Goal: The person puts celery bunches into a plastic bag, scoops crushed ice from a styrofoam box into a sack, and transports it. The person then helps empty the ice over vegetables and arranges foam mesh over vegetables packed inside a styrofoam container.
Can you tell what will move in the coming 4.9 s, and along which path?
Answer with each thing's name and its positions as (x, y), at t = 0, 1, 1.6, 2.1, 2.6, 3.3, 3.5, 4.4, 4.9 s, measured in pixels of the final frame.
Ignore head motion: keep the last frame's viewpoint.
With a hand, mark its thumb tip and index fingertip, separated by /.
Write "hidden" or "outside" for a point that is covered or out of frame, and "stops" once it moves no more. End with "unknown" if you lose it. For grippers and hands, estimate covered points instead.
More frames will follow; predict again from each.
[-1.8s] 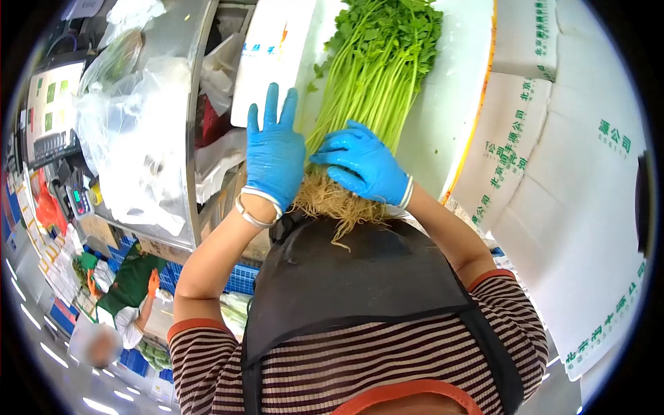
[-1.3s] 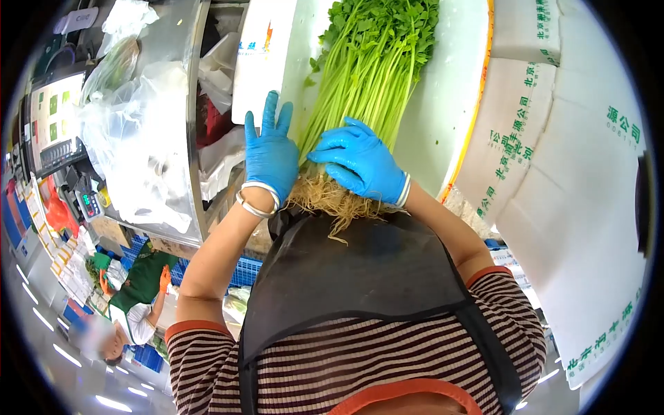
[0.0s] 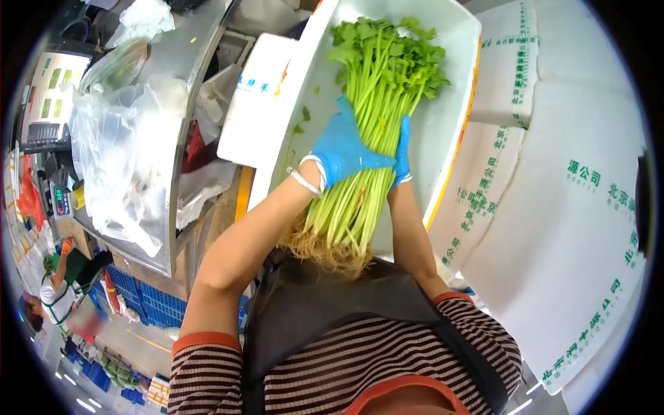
celery bunch: (369, 140) (314, 183) (308, 298) (322, 289) (316, 243) (192, 224) (121, 206) (142, 279) (179, 281)
large clear plastic bag: (122, 161) (122, 161) (122, 161) (116, 146) (41, 270) (119, 414) outside (122, 338) (144, 323)
left hand: (399, 162)/(357, 96) (244, 353)/(173, 300) (153, 380)/(131, 349) (112, 211)/(114, 206) unknown
right hand: (410, 113)/(369, 99) (243, 268)/(203, 223) (250, 393)/(242, 363) (296, 406)/(313, 385) (307, 395)/(330, 363) (181, 411)/(150, 385) (121, 362)/(105, 340) (137, 315)/(126, 309) (156, 297)/(153, 294)

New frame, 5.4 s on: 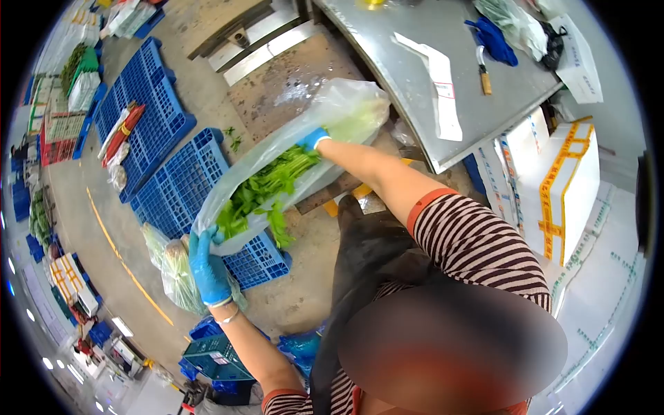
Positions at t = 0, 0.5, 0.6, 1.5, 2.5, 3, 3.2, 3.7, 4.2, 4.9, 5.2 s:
celery bunch: (288, 168) (297, 154) (297, 154) (297, 154) (297, 154) (297, 154) (297, 154) (297, 154) (297, 154) (299, 146) (304, 160)
large clear plastic bag: (296, 161) (295, 154) (301, 154) (318, 156) (295, 166) (295, 166) (295, 166) (295, 166) (295, 166) (299, 165) (295, 160)
open styrofoam box with yellow tape: (565, 192) (565, 192) (565, 192) (611, 178) (167, 23) (147, 82) (164, 74) (195, 7) outside stops
left hand: (204, 236)/(206, 226) (199, 216)/(196, 217) (192, 214)/(181, 227) (333, 129)/(318, 116) (256, 101)/(255, 84) (140, 151)/(143, 140) (139, 137)/(144, 128) (135, 82)/(139, 77) (150, 121)/(137, 101) (159, 226)/(168, 210) (209, 213)/(216, 212)
right hand: (291, 142)/(289, 134) (498, 156)/(490, 147) (552, 193)/(542, 183) (592, 266)/(588, 254) (356, 152)/outside (367, 236)/(351, 188) (417, 227)/(415, 185) (459, 241)/(470, 216) (433, 203)/(452, 170) (432, 90)/(421, 90) (414, 134)/(412, 118)

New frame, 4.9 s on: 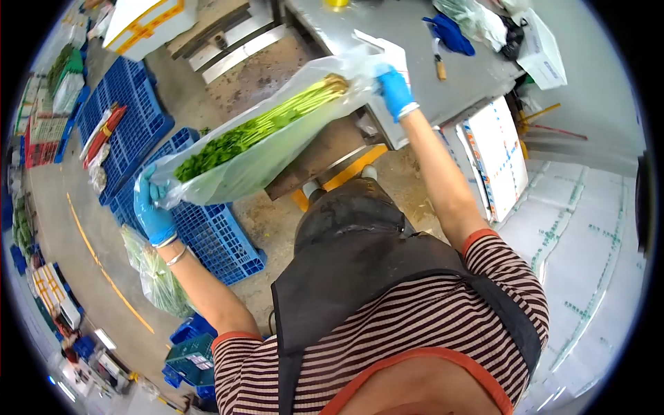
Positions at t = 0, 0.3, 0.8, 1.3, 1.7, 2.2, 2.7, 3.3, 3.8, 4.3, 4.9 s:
celery bunch: (268, 124) (273, 142) (273, 146) (273, 146) (273, 146) (273, 146) hidden hidden hidden hidden hidden
curved knife with wooden handle: (439, 60) (439, 60) (439, 60) (436, 62) (306, 277) (246, 311) (119, 280) (92, 210) (68, 194) (39, 209) hidden
left hand: (143, 180)/(152, 168) (187, 184)/(193, 185) (251, 183)/(228, 176) (365, 305)/(352, 310) (350, 337)/(341, 340) (279, 331)/(271, 331) (237, 342)/(240, 343) (145, 328)/(152, 326) unknown
right hand: (377, 66)/(369, 67) (366, 106)/(365, 95) (442, 84)/(442, 74) (429, 54)/(431, 56) (313, 284)/(308, 280) (257, 323)/(247, 313) (127, 290)/(128, 287) (96, 216)/(100, 214) (69, 197)/(71, 197) (39, 210)/(41, 209) (47, 215)/(48, 215)

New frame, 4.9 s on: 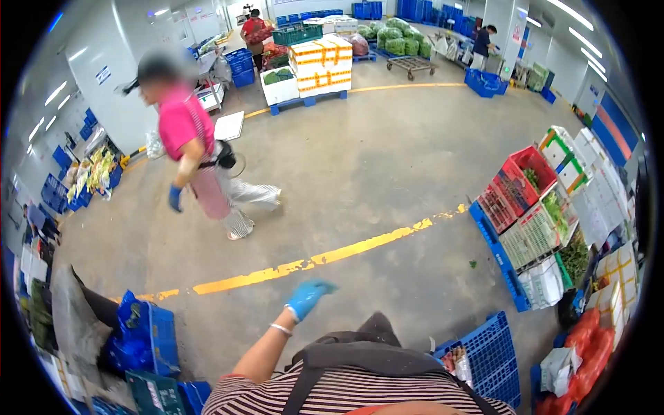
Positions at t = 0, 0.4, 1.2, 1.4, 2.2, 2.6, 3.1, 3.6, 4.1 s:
curved knife with wooden handle: hidden hidden (397, 124) (387, 105) (359, 59) (364, 50) (347, 42) (349, 43) (351, 47)
left hand: (325, 291)/(334, 290) (332, 179)/(338, 181) (313, 92)/(312, 95) (326, 71)/(327, 73) (325, 46)/(324, 42) (337, 46)/(338, 40) stops
right hand: (445, 355)/(442, 358) (429, 250)/(428, 254) (396, 123)/(393, 127) (403, 119)/(401, 120) (359, 58)/(358, 60) (363, 49)/(362, 50) (348, 42)/(347, 42) (349, 42)/(348, 43) (351, 46)/(351, 47)

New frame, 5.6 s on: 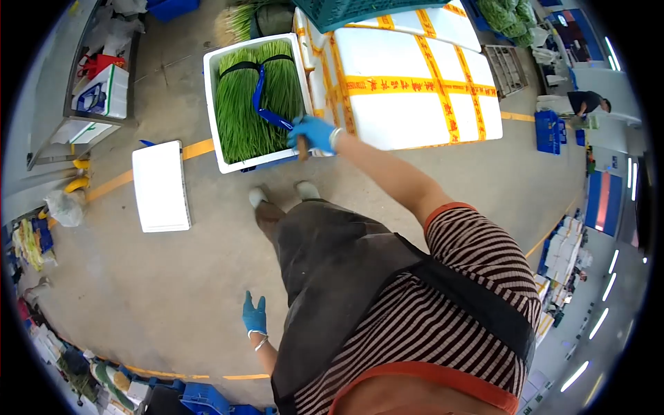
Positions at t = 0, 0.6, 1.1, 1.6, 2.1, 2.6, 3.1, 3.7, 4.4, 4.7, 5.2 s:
curved knife with wooden handle: (301, 140) (323, 53) (332, 79) (394, 192) (484, 170) (505, 150) (524, 130) (533, 75) (426, 67) (398, 74) (544, 148)
styrofoam lid with yellow tape: (420, 86) (420, 86) (420, 86) (420, 86) (420, 86) (420, 86) (421, 93) (455, 28) (441, 19) (449, 22) (432, 86)
green crate of chili peppers: (368, 10) (368, 10) (368, 10) (368, 10) (368, 10) outside outside stops
left hand: (262, 298)/(247, 291) (190, 255)/(183, 248) (196, 246)/(188, 235) (203, 197)/(195, 182) (358, 45)/(335, 33) outside (376, 82)/(371, 78) (478, 10)/outside outside outside (448, 98)/(453, 70)
right hand: (292, 131)/(293, 126) (315, 56)/(316, 57) (323, 87)/(324, 89) (384, 189)/(384, 193) (493, 157)/(488, 158) (504, 122)/(498, 126) (522, 123)/(516, 130) (540, 69)/(531, 66) (438, 54)/(436, 54) (392, 72)/(392, 69) (538, 137)/(536, 137)

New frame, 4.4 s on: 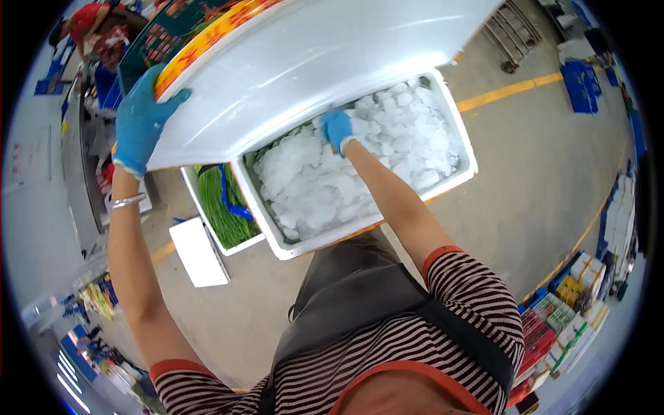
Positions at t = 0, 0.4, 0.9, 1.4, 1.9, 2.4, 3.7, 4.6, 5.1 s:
curved knife with wooden handle: (331, 137) (297, 166) (552, 177) (278, 157) (552, 46) (546, 197) (246, 398) (197, 408) (171, 396)
styrofoam lid with yellow tape: (311, 67) (315, 70) (335, 166) (349, 220) (341, 190) outside (274, 397) (217, 414) (175, 393)
left hand: (185, 89)/(168, 68) (185, 107)/(166, 80) (267, 263)/(255, 236) (296, 311)/(295, 299) (265, 304)/(246, 289) (165, 225)/(158, 199) (281, 413)/(279, 408) outside (200, 412)/(202, 411)
right hand: (346, 106)/(341, 110) (289, 170)/(288, 165) (541, 161)/(538, 160) (297, 146)/(294, 142) (551, 43)/(549, 46) (570, 170)/(558, 145) (247, 403)/(249, 396) (198, 411)/(201, 409) (170, 399)/(172, 394)

